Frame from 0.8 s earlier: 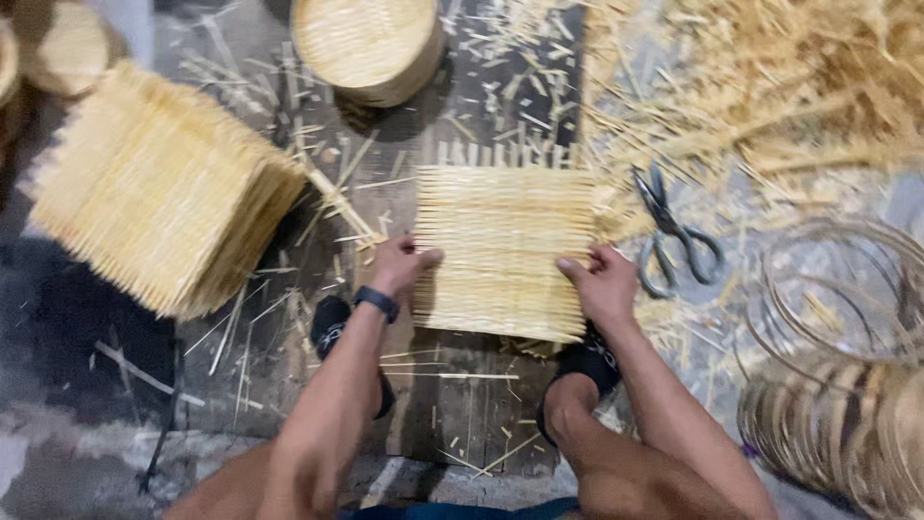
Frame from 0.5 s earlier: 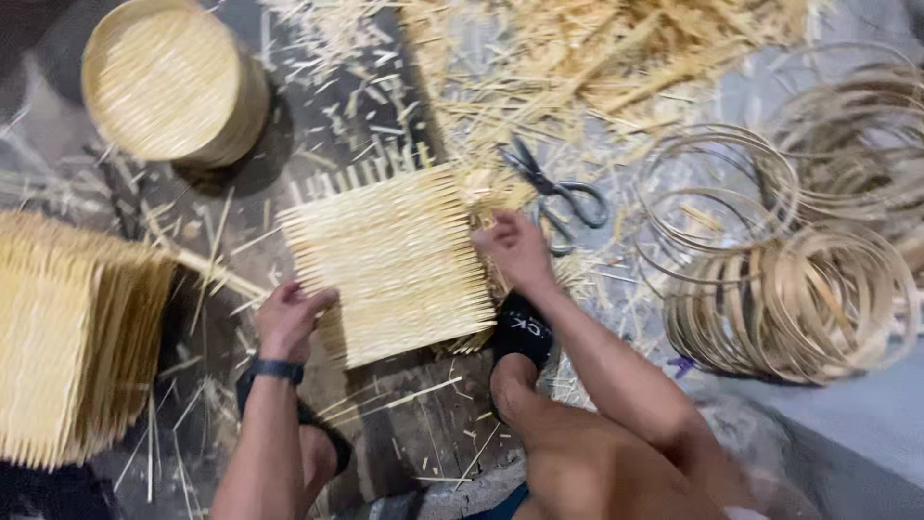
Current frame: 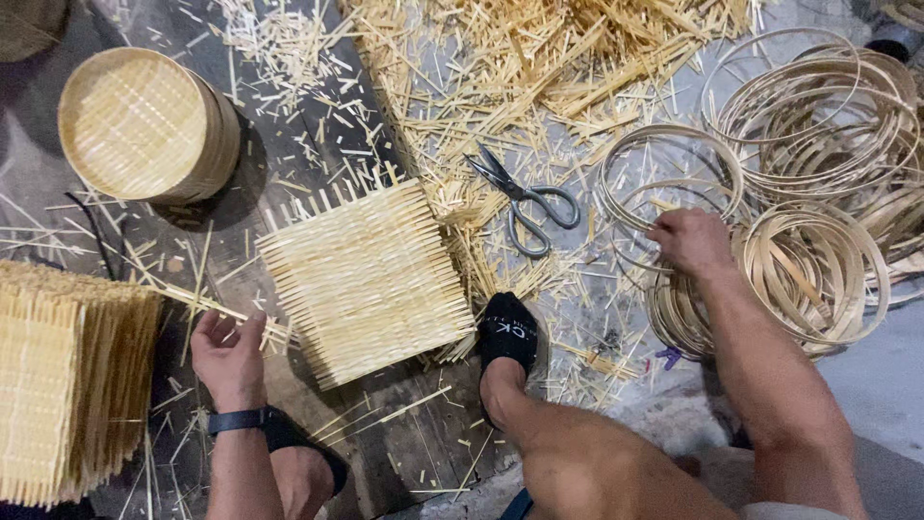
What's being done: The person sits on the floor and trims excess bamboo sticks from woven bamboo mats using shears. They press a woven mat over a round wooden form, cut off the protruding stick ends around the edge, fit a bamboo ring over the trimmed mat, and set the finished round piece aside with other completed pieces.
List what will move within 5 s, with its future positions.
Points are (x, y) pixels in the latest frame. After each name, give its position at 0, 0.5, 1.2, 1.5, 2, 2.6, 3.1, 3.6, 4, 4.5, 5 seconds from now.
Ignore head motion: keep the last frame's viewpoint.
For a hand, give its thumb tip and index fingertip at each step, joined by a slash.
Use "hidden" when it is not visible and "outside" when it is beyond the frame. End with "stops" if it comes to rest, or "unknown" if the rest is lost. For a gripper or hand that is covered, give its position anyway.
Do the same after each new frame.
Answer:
bamboo ring: (671, 178) (642, 123) (470, 283) (468, 388) (406, 383) (345, 333) (362, 350) (338, 319) (354, 343) (385, 362) (361, 313)
bunch of thin bamboo rings: (668, 202) (652, 173) (652, 174) (624, 159) stops
left hand: (260, 317)/(215, 311) (508, 244)/(498, 224) (411, 198)/(433, 201) (394, 231)/(438, 251) (321, 251)/(358, 286) (240, 261)/(275, 278) (284, 280)/(313, 311) (249, 282)/(280, 283) (271, 277)/(282, 313) (338, 269)/(341, 305) (274, 280)/(309, 290)
right hand: (652, 234)/(658, 230) (643, 190)/(644, 185) (663, 177)/(696, 127) (431, 281)/(416, 258) (362, 279)/(365, 245) (402, 183)/(403, 220) (393, 209)/(429, 233) (421, 208)/(403, 230) (419, 210)/(423, 249) (400, 250)/(411, 278) (427, 198)/(413, 228)

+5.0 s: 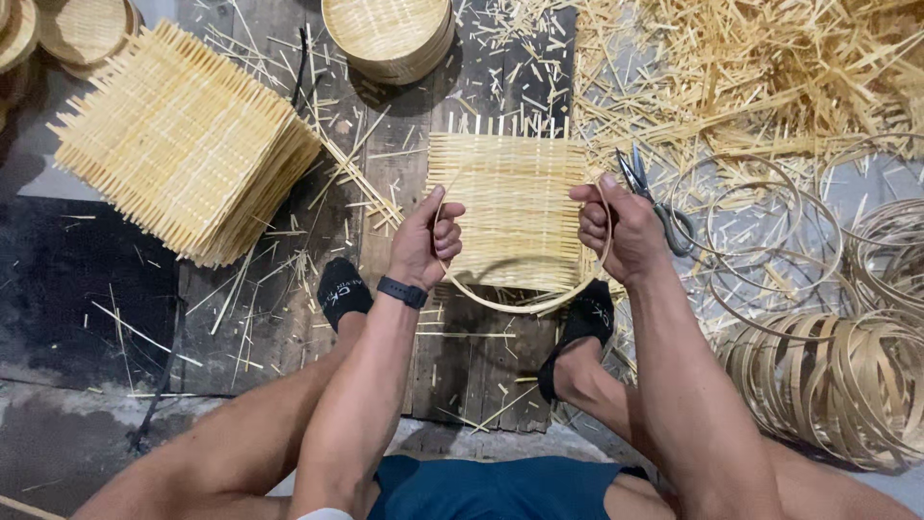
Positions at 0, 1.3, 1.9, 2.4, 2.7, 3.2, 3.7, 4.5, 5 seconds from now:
woven bamboo mat: (507, 211) (507, 211) (507, 211) (507, 211) (512, 198) (513, 172) (507, 183) (506, 199) (512, 180)
bamboo ring: (521, 241) (502, 223) (506, 227) (503, 229) (514, 226) (514, 203) (508, 208) (505, 218) (506, 192)
left hand: (435, 188)/(458, 210) (442, 217)/(435, 210) (447, 219)/(442, 214) (458, 202)/(450, 190) (509, 163)/(512, 158) (504, 137)/(505, 140) (503, 141)/(502, 145) (491, 145)/(473, 177) (510, 160)/(489, 154)
right hand: (609, 177)/(578, 198) (565, 215)/(571, 209) (569, 217)/(576, 213) (537, 238)/(556, 206) (473, 285)/(482, 228) (478, 272)/(477, 222) (524, 146)/(522, 141) (543, 157)/(543, 183) (712, 169)/(724, 181)

